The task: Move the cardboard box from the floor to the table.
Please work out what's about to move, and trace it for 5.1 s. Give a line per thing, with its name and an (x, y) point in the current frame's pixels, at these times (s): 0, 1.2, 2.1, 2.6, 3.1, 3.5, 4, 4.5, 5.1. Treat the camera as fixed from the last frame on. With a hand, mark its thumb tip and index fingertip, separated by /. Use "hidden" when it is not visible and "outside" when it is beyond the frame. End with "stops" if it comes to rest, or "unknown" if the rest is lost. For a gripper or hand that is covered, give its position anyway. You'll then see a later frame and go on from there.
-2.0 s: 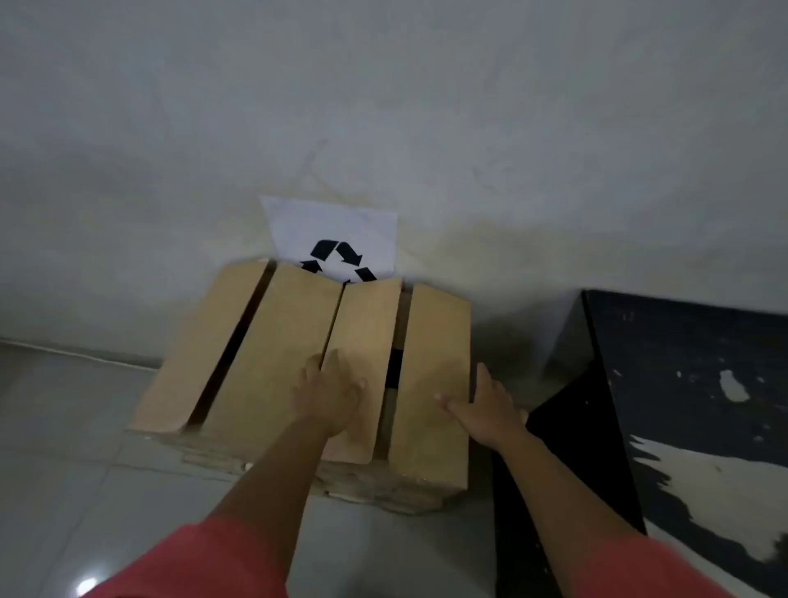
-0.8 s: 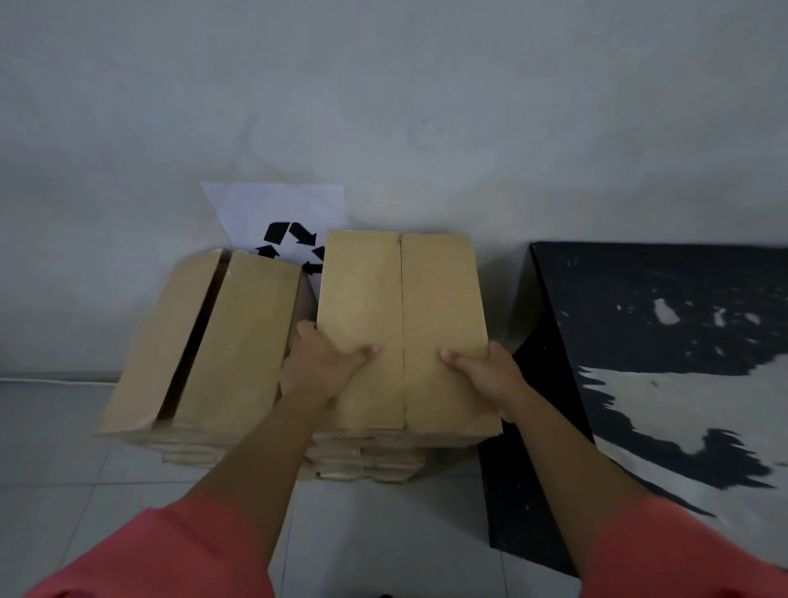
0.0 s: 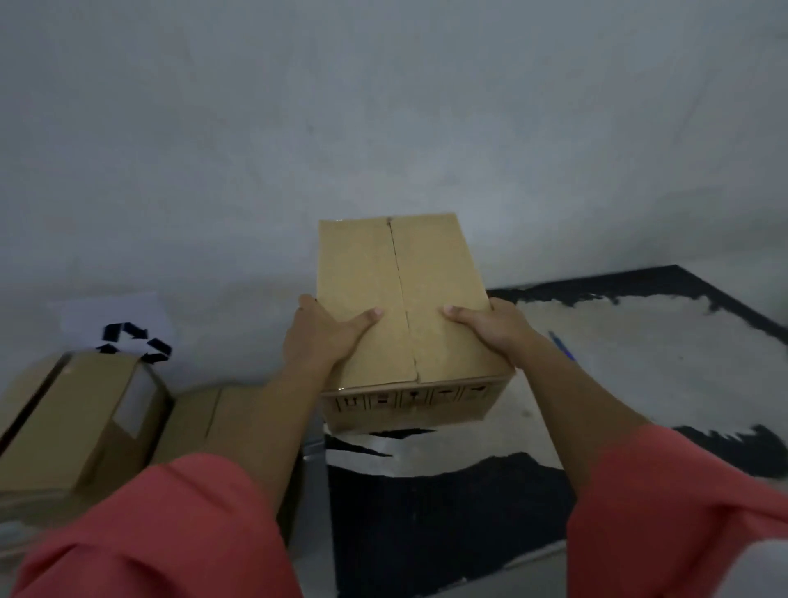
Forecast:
brown cardboard box: (409, 323) (534, 315) (519, 318) (487, 335) (474, 350) (468, 354) stops
blue utility knife: (563, 348) (563, 348) (563, 348) (563, 348) (563, 348) (563, 348) (559, 343) (555, 339) (567, 328)
left hand: (381, 306)/(321, 304) (508, 311)/(481, 314) (496, 309)/(508, 313) (434, 356)/(459, 362) (417, 348)/(442, 365) (460, 329)/(442, 299) (488, 328)/(469, 316) (489, 331)/(469, 320) (492, 336)/(476, 328)
right hand: (442, 303)/(460, 308) (570, 271)/(576, 259) (558, 272)/(552, 280) (517, 307)/(506, 290) (469, 353)/(466, 318) (473, 347)/(470, 321) (543, 306)/(535, 312) (558, 353)/(554, 352) (558, 332)/(558, 324)

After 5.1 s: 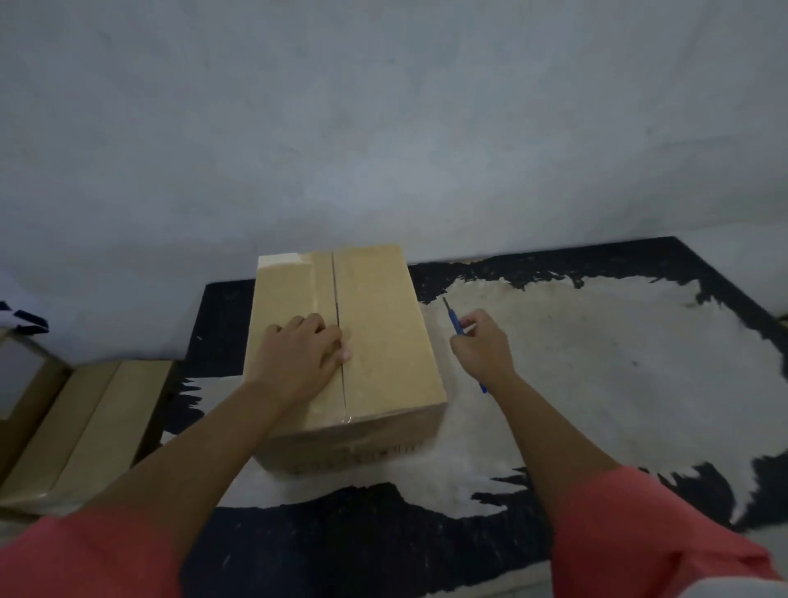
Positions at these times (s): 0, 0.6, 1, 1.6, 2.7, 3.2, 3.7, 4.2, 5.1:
brown cardboard box: (345, 358) (345, 358) (345, 358) (345, 358) (345, 347) (357, 335) (369, 336) (337, 337) (339, 335)
blue utility knife: (463, 335) (364, 471) (344, 454) (440, 433) (342, 249) (380, 241) (434, 271) (388, 313) (437, 369)
left hand: (348, 347)/(339, 331) (305, 429)/(328, 356) (313, 427)/(330, 362) (308, 429)/(330, 357) (342, 417)/(338, 337) (306, 391)/(242, 327) (309, 313)/(265, 305) (298, 286)/(295, 284) (394, 393)/(376, 319)
right hand: (454, 338)/(458, 326) (360, 467)/(370, 490) (344, 444)/(353, 447) (439, 423)/(449, 434) (344, 251)/(348, 245) (382, 243)/(390, 247) (438, 278)/(448, 281) (397, 319)/(406, 329) (434, 370)/(445, 382)

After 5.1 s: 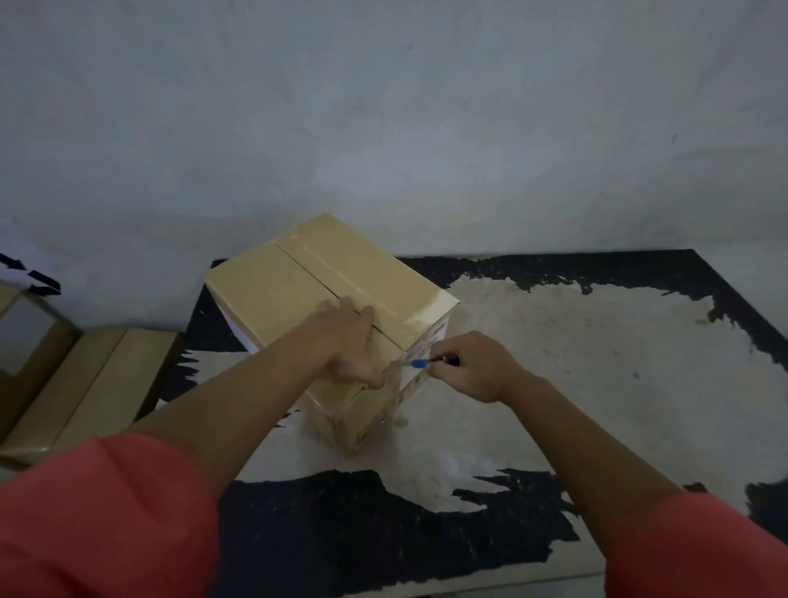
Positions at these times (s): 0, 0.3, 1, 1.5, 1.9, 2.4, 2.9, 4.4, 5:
brown cardboard box: (335, 321) (343, 321) (347, 324) (339, 325) (329, 324) (325, 327) (336, 321) (346, 321) (351, 325)
blue utility knife: (426, 363) (420, 367) (477, 334) (382, 282) (293, 241) (269, 234) (325, 275) hidden (486, 357)
left hand: (382, 383)/(372, 308) (381, 381)/(374, 306) (377, 387)/(375, 302) (344, 347)/(328, 297) (330, 346)/(301, 277) (332, 353)/(299, 276) (333, 349)/(298, 284) (343, 356)/(323, 302) (376, 317)/(324, 294)
right hand: (425, 363)/(434, 377) (412, 364)/(419, 374) (468, 329)/(473, 332) (384, 287)/(388, 288) (313, 249)/(301, 241) (288, 239)/(276, 238) (346, 277)/(329, 272) (425, 355)/(402, 345) (482, 363)/(490, 358)

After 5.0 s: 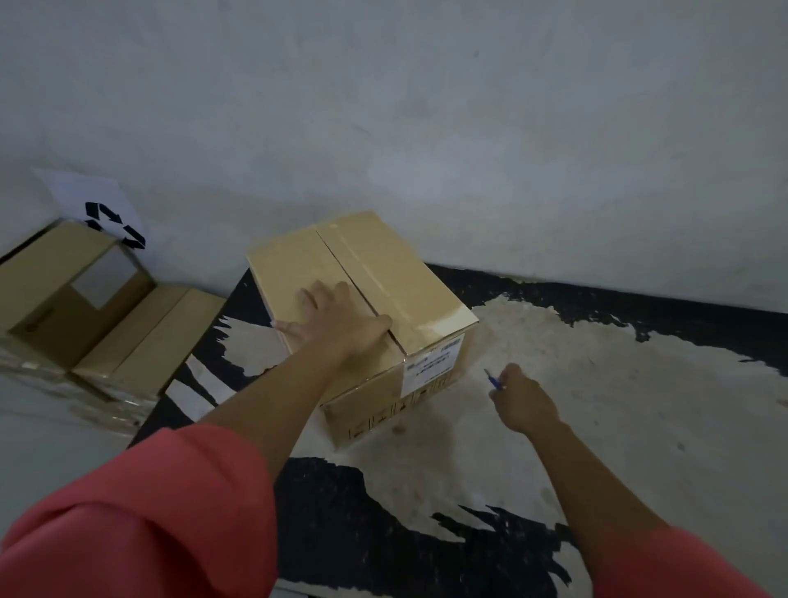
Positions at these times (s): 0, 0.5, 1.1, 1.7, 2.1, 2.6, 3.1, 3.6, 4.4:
blue utility knife: (495, 382) (489, 389) hidden hidden (495, 400) stops
left hand: (389, 318)/(345, 287) (384, 315)/(345, 282) (385, 319)/(343, 282) (368, 307)/(335, 262) (262, 277)/(268, 218) (216, 287)/(205, 237) (257, 297)/(274, 269) (296, 281)/(279, 211) (274, 323)/(242, 290)
right hand: (494, 389)/(505, 385) (490, 377)/(494, 373) (354, 309)/(390, 275) (357, 303)/(394, 277) (407, 250)/(414, 273) (478, 254)/(483, 208) (415, 285)/(415, 293) (429, 284)/(433, 269) (444, 332)/(456, 296)

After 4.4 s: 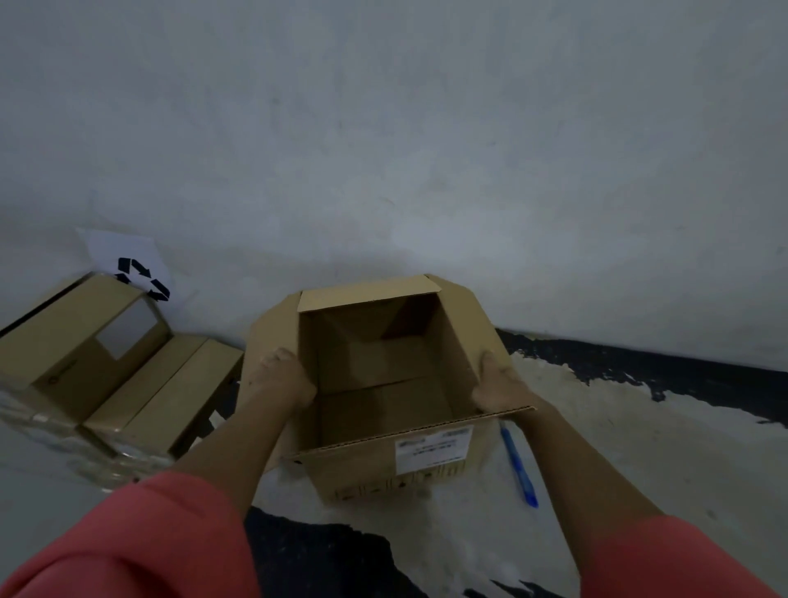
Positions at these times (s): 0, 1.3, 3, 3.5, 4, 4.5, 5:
brown cardboard box: (388, 382) (394, 372) (390, 355) (393, 360) (394, 348) (409, 371) (406, 386)
left hand: (304, 382)/(274, 348) (371, 306)/(381, 305) (416, 346)/(378, 296) (412, 335)/(376, 287) (396, 344)/(370, 293) (407, 353)/(388, 292) (417, 373)/(392, 314)
right hand: (472, 394)/(480, 357) (482, 320)/(484, 343) unknown

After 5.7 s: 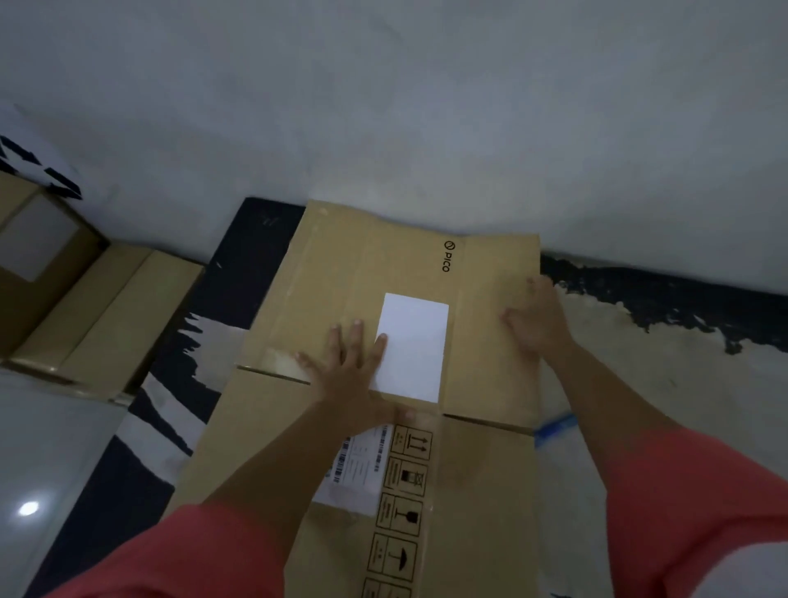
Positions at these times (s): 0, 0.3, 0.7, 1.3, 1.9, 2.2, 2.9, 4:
brown cardboard box: (388, 401) (389, 397) (391, 406) (385, 410) (456, 457) (637, 532) outside outside
left hand: (415, 416)/(380, 329) (401, 400)/(382, 328) (321, 363)/(317, 330) (305, 347)/(245, 312) (344, 357)/(260, 319) (505, 409)/(413, 363) outside/(756, 380) (762, 440)/(709, 392)
right hand: (504, 308)/(529, 276) (467, 353)/(497, 326) (464, 363)/(527, 353) (494, 358)/(538, 365) (628, 366)/(673, 368) outside outside outside

